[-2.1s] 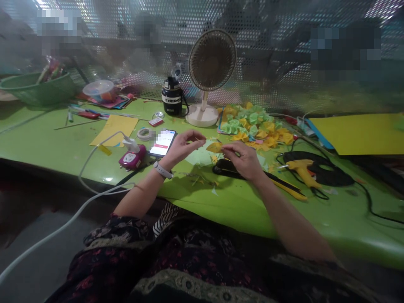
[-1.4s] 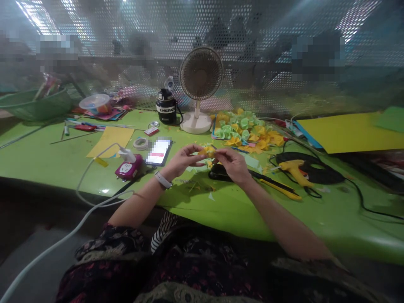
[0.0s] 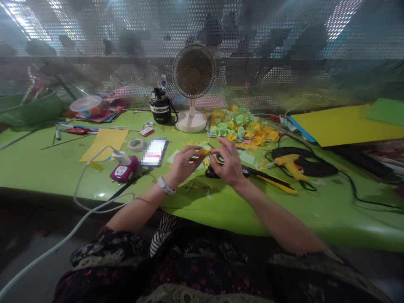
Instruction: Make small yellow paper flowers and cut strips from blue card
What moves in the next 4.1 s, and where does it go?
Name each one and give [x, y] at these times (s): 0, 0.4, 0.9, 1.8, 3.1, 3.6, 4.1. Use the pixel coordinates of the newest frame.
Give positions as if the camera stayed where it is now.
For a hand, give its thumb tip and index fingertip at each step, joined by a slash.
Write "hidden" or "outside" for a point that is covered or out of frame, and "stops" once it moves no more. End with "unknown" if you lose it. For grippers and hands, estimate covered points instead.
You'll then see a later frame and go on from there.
right hand: [210, 155]/[210, 154] [211, 155]/[209, 155] [210, 155]/[209, 156] [209, 157]/[209, 157] [209, 158]/[209, 159] [209, 158]/[209, 159] [223, 148]/[219, 147]

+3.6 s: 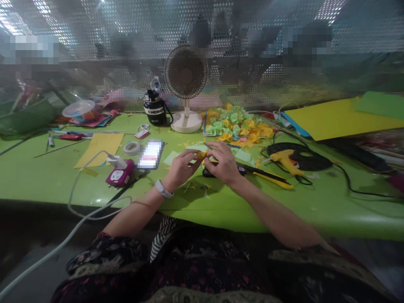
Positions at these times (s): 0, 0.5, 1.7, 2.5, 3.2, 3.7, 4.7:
left hand: [201, 160]/[200, 161] [197, 155]/[197, 154] [202, 155]/[199, 155] [200, 159]/[200, 151] [199, 158]/[201, 154] [199, 158]/[201, 155] [199, 160]/[202, 158]
right hand: [205, 157]/[205, 159] [218, 147]/[214, 146] [205, 157]/[204, 158] [206, 158]/[204, 158] [205, 158]/[203, 159] stops

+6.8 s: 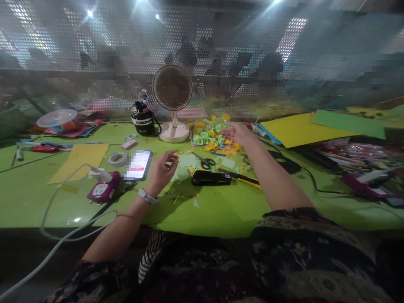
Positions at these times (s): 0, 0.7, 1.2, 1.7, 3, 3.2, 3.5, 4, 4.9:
light green paper square: [187, 160] [187, 160] [187, 160] [187, 160] [188, 152] [194, 147] [196, 156] [194, 152] [195, 152]
left hand: [177, 159]/[178, 151] [171, 157]/[171, 148] [177, 160]/[176, 155] [169, 158]/[167, 152] [185, 151]/[178, 146] [186, 145]/[181, 143] [190, 147]/[186, 149] [193, 148]/[194, 151] [204, 160]/[203, 157]
right hand: [223, 123]/[221, 127] [185, 163]/[186, 160] [226, 165]/[228, 160] [225, 163]/[228, 160] [218, 159]/[218, 155] [212, 159]/[209, 145] [203, 161]/[197, 160] [204, 162]/[199, 161] [204, 155]/[210, 156]

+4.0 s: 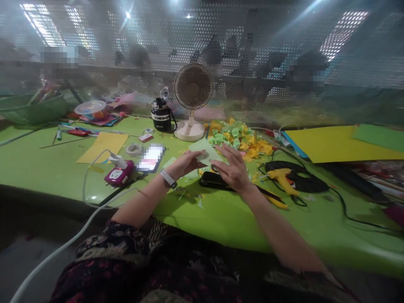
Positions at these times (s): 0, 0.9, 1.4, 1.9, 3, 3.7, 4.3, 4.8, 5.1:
light green paper square: [205, 152] [205, 153] [206, 154] [206, 156] [211, 151] [207, 147] [209, 145] [209, 142] [206, 142]
left hand: [205, 149]/[205, 152] [214, 162]/[214, 159] [215, 163]/[214, 159] [217, 164]/[215, 160] [215, 160]/[211, 156] [210, 154]/[203, 150] [202, 147]/[193, 143] [200, 143]/[193, 138] [196, 144]/[190, 141]
right hand: [214, 164]/[209, 162] [215, 157]/[222, 159] [215, 158]/[222, 160] [214, 157]/[218, 158] [212, 159]/[218, 164] [214, 160]/[218, 166] [216, 159]/[220, 165] [219, 155]/[223, 161] [221, 154]/[225, 160]

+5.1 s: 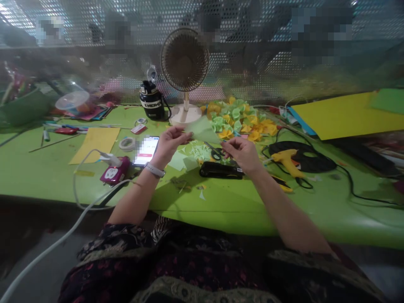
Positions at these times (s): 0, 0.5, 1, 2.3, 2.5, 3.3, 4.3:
light green paper square: [203, 130] [188, 132] [183, 135] [179, 143] [179, 143] [179, 143] hidden
stack of blue and coloured card sheets: hidden hidden hidden [215, 130] [215, 130] [215, 130] [224, 123]
left hand: [192, 133]/[186, 130] [182, 134]/[174, 136] [177, 131]/[170, 135] [172, 137]/[171, 131] [181, 126]/[178, 116] unknown
right hand: [220, 143]/[225, 148] [293, 116]/[289, 134] [231, 158]/[232, 159] [245, 140]/[245, 144] [254, 141]/[251, 142] [243, 127]/[239, 128] [233, 127]/[229, 128]

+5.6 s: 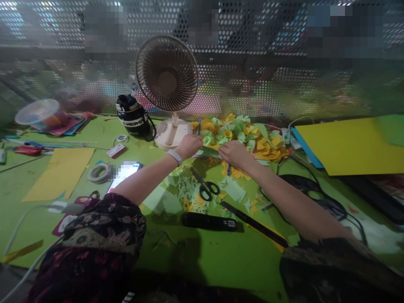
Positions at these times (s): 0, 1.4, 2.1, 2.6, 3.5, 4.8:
stack of blue and coloured card sheets: [210, 151] [213, 142] [214, 145] [211, 149] [208, 149] [216, 139]
left hand: [198, 145]/[198, 147] [200, 151]/[200, 153] [210, 143]/[203, 144] [214, 136]/[213, 136] [194, 150]/[194, 151] [203, 119]/[205, 121]
right hand: [219, 151]/[219, 152] [218, 135]/[218, 138] [219, 146]/[217, 148] [225, 147]/[224, 148] [212, 155]/[213, 151] [230, 148]/[231, 146]

